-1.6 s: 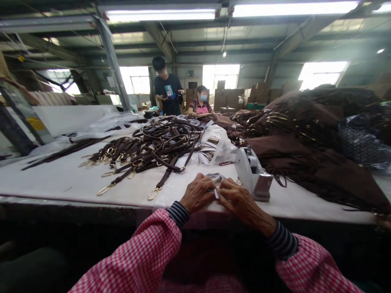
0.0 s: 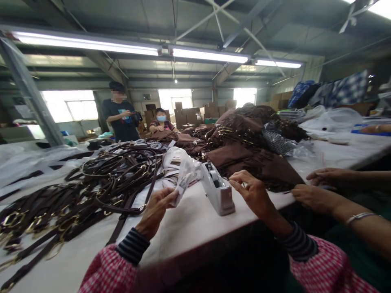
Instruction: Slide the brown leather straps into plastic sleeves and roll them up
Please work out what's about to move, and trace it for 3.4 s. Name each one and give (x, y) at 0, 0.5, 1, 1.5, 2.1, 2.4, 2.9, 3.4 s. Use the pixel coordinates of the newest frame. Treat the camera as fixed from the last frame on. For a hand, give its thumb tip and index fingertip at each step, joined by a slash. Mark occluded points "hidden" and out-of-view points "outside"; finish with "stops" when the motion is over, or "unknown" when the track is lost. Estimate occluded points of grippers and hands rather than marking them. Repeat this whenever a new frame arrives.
rolled strap in plastic sleeve: (180, 192) (187, 187) (184, 185) (184, 185) (181, 187) (179, 187) (180, 191) (179, 195)
piece of clear tape: hidden (221, 182) (227, 194) (196, 203) (182, 191) hidden hidden hidden
left hand: (180, 189)/(181, 197) (184, 191)/(184, 195) (182, 191)/(183, 194) (181, 190)/(184, 195) (181, 192)/(184, 196) (180, 190)/(181, 196) (177, 188)/(179, 194) (174, 186)/(174, 194)
right hand: (231, 183)/(229, 186) (222, 185)/(225, 190) (224, 194)/(234, 205) (196, 202)/(204, 212) (180, 189)/(190, 198) (179, 189)/(189, 198) (175, 184)/(184, 196) (181, 187)/(184, 192)

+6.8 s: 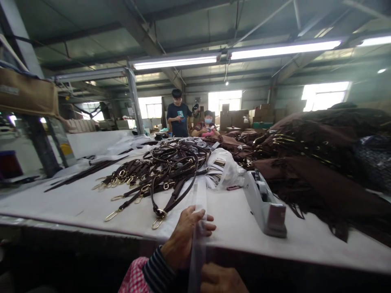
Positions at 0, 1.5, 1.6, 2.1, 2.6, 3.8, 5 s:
long translucent plastic sleeve: (199, 232) (196, 289) (198, 284) (201, 289) outside (151, 256) outside
brown leather strap with gold buckle: (161, 213) (161, 213) (161, 213) (161, 213) (161, 213) (199, 217) (242, 226)
left hand: (207, 206)/(205, 211) (203, 252)/(206, 261) (203, 259)/(208, 256) outside/(197, 292) outside/(189, 282) (175, 237)/(170, 243) outside
right hand: (196, 291)/outside outside outside (208, 253)/(210, 269) (180, 291)/outside (201, 217)/(201, 215) (216, 250)/(214, 261)

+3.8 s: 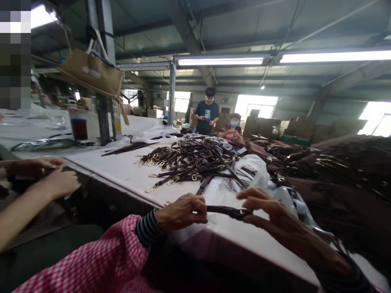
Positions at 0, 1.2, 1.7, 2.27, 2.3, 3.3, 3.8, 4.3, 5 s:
long translucent plastic sleeve: (191, 231) (213, 289) (204, 285) outside (208, 292) outside outside outside outside
brown leather strap with gold buckle: (235, 213) (281, 236) (273, 221) (268, 221) (269, 221) (262, 231) (256, 260) (252, 277) (275, 257)
left hand: (212, 223)/(207, 226) (216, 288)/outside (203, 290)/outside outside outside (220, 275)/outside outside outside outside
right hand: (243, 213)/(242, 212) (252, 248)/(248, 258) (241, 230)/(238, 237) (238, 234)/(236, 243) (239, 234)/(237, 243) (233, 260)/(229, 270) outside outside (225, 288)/outside

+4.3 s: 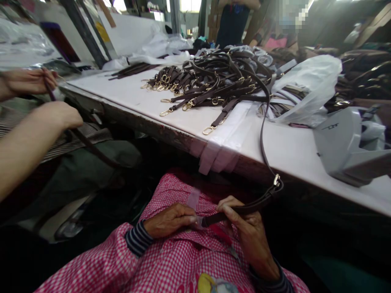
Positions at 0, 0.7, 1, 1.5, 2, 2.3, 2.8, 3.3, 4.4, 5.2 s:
long translucent plastic sleeve: (195, 216) (212, 204) (218, 204) (219, 199) (219, 198) (222, 196) (228, 194) (223, 194) (211, 194) (214, 186)
brown leather strap with gold buckle: (276, 186) (331, 175) (337, 171) (351, 175) (326, 172) (320, 173) (317, 191) (322, 189) (321, 172) (314, 150)
left hand: (199, 219)/(200, 230) (220, 193)/(212, 206) (228, 206)/(226, 207) (231, 211)/(227, 204) (235, 209)/(232, 202) (239, 207)/(241, 195) (240, 201)/(235, 160) (227, 207)/(219, 204) (225, 204)/(209, 202) (233, 188)/(230, 188)
right hand: (224, 205)/(220, 214) (248, 190)/(244, 195) (257, 183)/(251, 189) (265, 181)/(259, 186) (252, 181)/(246, 188) (248, 182)/(243, 189) (242, 185)/(232, 191) (254, 179)/(242, 188) (295, 173)/(286, 174) (281, 153)/(278, 159)

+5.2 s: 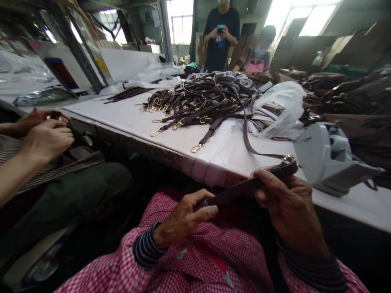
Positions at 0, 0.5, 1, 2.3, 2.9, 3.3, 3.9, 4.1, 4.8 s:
long translucent plastic sleeve: (202, 206) (212, 207) (210, 213) (208, 211) (205, 209) (206, 208) stops
brown leather strap with gold buckle: (286, 167) (267, 165) (248, 150) (261, 168) (246, 158) (253, 165) (256, 171) (257, 172) (253, 171)
left hand: (220, 208)/(218, 208) (226, 189)/(226, 200) (215, 175)/(219, 186) (225, 184)/(222, 200) (212, 177)/(214, 193) (215, 182)/(218, 196) (218, 183)/(215, 201) (219, 184)/(216, 203) (219, 186)/(216, 202)
right hand: (258, 171)/(257, 176) (238, 175)/(238, 180) (230, 189)/(227, 197) (206, 203)/(213, 217) (209, 207)/(212, 216) (206, 208)/(210, 216) (210, 206)/(215, 213) (210, 209)/(216, 214) (214, 207)/(218, 214)

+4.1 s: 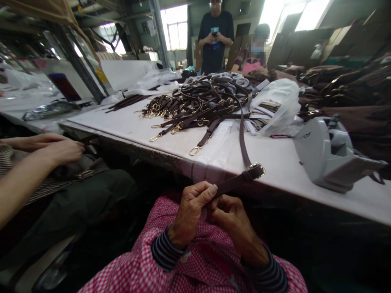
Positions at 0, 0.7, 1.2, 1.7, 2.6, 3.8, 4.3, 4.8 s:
long translucent plastic sleeve: (205, 212) (208, 211) (209, 213) (206, 212) (208, 215) (204, 219) (194, 230) (194, 229)
brown leather strap with gold buckle: (254, 172) (250, 171) (252, 174) (254, 172) (250, 167) (250, 177) (225, 197) (235, 191)
left hand: (217, 186)/(215, 205) (217, 188)/(215, 204) (218, 191)/(217, 206) (219, 194)/(217, 207) (221, 210)/(225, 203) (223, 219)/(223, 190) (206, 236)/(200, 208) (207, 248)/(198, 249)
right hand: (210, 211)/(216, 217) (213, 209)/(217, 216) (216, 210)/(220, 219) (253, 174)/(242, 170) (251, 159)/(245, 169) (241, 178)/(233, 183) (214, 205)/(207, 210) (221, 197)/(215, 200)

